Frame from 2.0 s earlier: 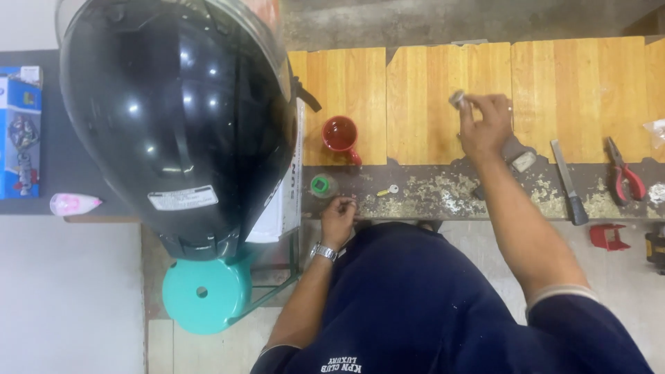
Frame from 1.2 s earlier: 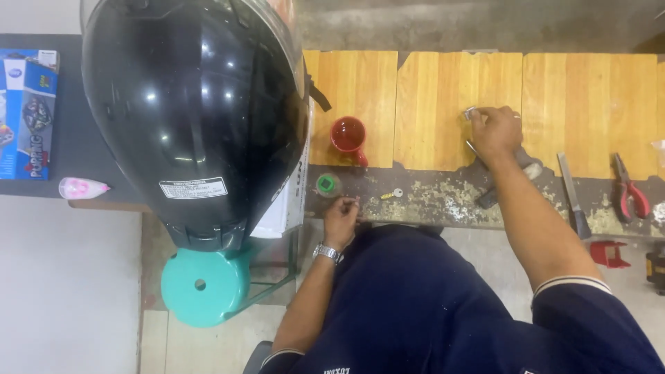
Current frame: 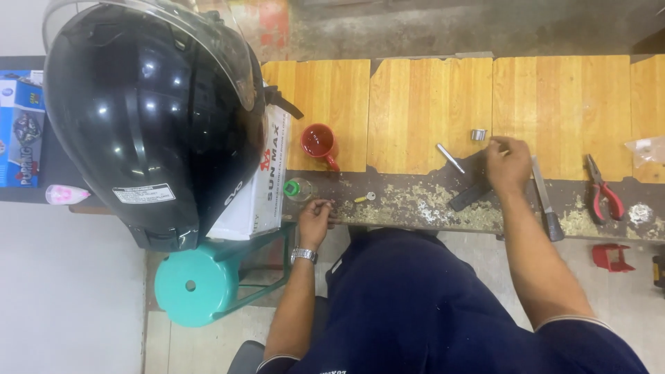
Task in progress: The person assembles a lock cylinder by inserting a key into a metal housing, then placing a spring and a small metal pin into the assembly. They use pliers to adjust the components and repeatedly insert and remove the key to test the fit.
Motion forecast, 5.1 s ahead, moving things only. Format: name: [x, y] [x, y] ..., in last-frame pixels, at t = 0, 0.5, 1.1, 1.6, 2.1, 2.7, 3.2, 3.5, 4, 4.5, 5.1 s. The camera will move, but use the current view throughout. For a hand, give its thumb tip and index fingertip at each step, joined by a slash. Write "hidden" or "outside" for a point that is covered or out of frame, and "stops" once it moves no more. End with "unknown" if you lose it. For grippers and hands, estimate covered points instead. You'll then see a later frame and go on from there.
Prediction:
silver key: [370, 196] [370, 196] [370, 196] [371, 199] [377, 206] [388, 216] [386, 212] [390, 210] [389, 209] [402, 208] [391, 216]
brass lock plug: [359, 199] [359, 199] [359, 199] [361, 201] [364, 206] [373, 215] [374, 209] [374, 208] [361, 209] [356, 206] [362, 215]
left hand: [330, 206]/[332, 204] [330, 207]/[332, 206] [334, 212]/[337, 208] [356, 208]/[355, 197] [356, 211]/[359, 201] [365, 221]/[367, 209] [369, 211]/[373, 205] [374, 220]/[376, 199] [363, 215]/[365, 201] [358, 211]/[361, 199] [363, 219]/[366, 207]
right hand: [493, 146]/[494, 142] [440, 169]/[438, 164] [381, 205]/[382, 197] [369, 206]/[372, 196] [378, 213]/[382, 206] [385, 219]/[384, 213] [381, 223]/[377, 210] [386, 212]/[384, 206] [391, 211]/[387, 206] [405, 210]/[403, 205] [393, 220]/[393, 216]

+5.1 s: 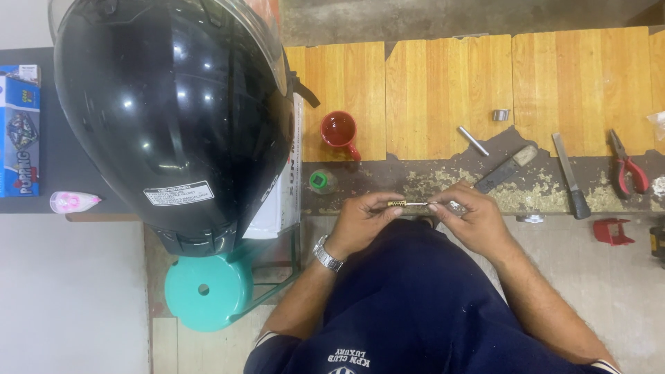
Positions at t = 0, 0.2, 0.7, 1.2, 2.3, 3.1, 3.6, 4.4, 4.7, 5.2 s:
silver key: [425, 204] [425, 209] [432, 212] [430, 215] [432, 206] [431, 211] [500, 148] [501, 143] stops
brass lock plug: [397, 204] [409, 209] [409, 212] [412, 214] [394, 205] [415, 209] [378, 186] stops
left hand: [401, 208]/[402, 195] [412, 214]/[414, 200] [411, 217]/[416, 204] [416, 219]/[420, 204] [401, 209]/[402, 197] [418, 215]/[422, 203] [383, 190]/[382, 182] stops
right hand: [431, 207]/[430, 202] [423, 212]/[421, 208] [432, 216]/[429, 212] [424, 218]/[423, 214] [440, 201]/[435, 204] [431, 212]/[424, 205] [504, 158]/[508, 156] [451, 144]/[454, 140] [452, 143]/[455, 142] [464, 142]/[464, 137]

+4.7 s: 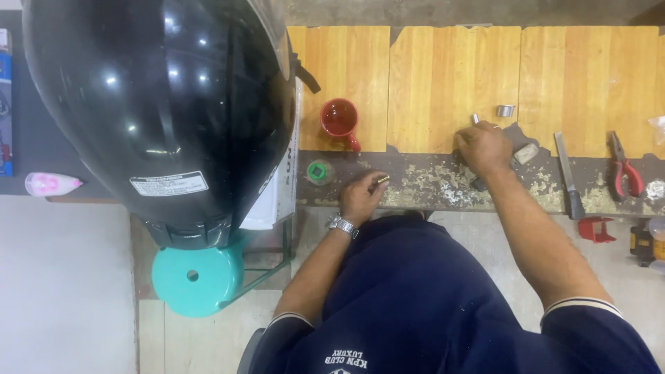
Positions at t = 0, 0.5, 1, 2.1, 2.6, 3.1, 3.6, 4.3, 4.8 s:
brass lock plug: [382, 180] [382, 180] [382, 180] [386, 182] [414, 188] [410, 192] [394, 202] [408, 196] hidden
left hand: [384, 184]/[383, 173] [386, 185]/[383, 176] [385, 186]/[383, 177] [390, 187]/[389, 178] [421, 191]/[421, 180] [418, 196]/[417, 183] [393, 204]/[404, 204] [408, 198]/[412, 201] [462, 199]/[464, 201]
right hand: [455, 138]/[457, 137] [467, 138]/[467, 133] [452, 139]/[456, 136] [450, 140]/[449, 138] [449, 179]/[442, 180] [435, 187]/[429, 189] [418, 203]/[419, 204] [428, 203]/[424, 196] [593, 186]/[580, 187]

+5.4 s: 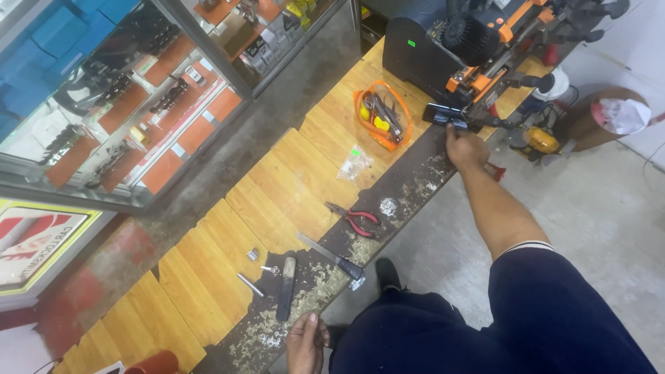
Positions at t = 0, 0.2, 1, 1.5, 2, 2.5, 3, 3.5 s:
left hand: [314, 316]/[319, 317] [314, 309]/[318, 308] [306, 323]/[309, 324] [253, 372]/[256, 371] [274, 343]/[277, 345] unknown
right hand: [451, 122]/[452, 142] [452, 118]/[453, 150] [404, 195]/[404, 205] [277, 366]/[280, 359] [307, 335]/[308, 331] [372, 284]/[373, 284] [471, 319]/[471, 324] [576, 337]/[573, 335]

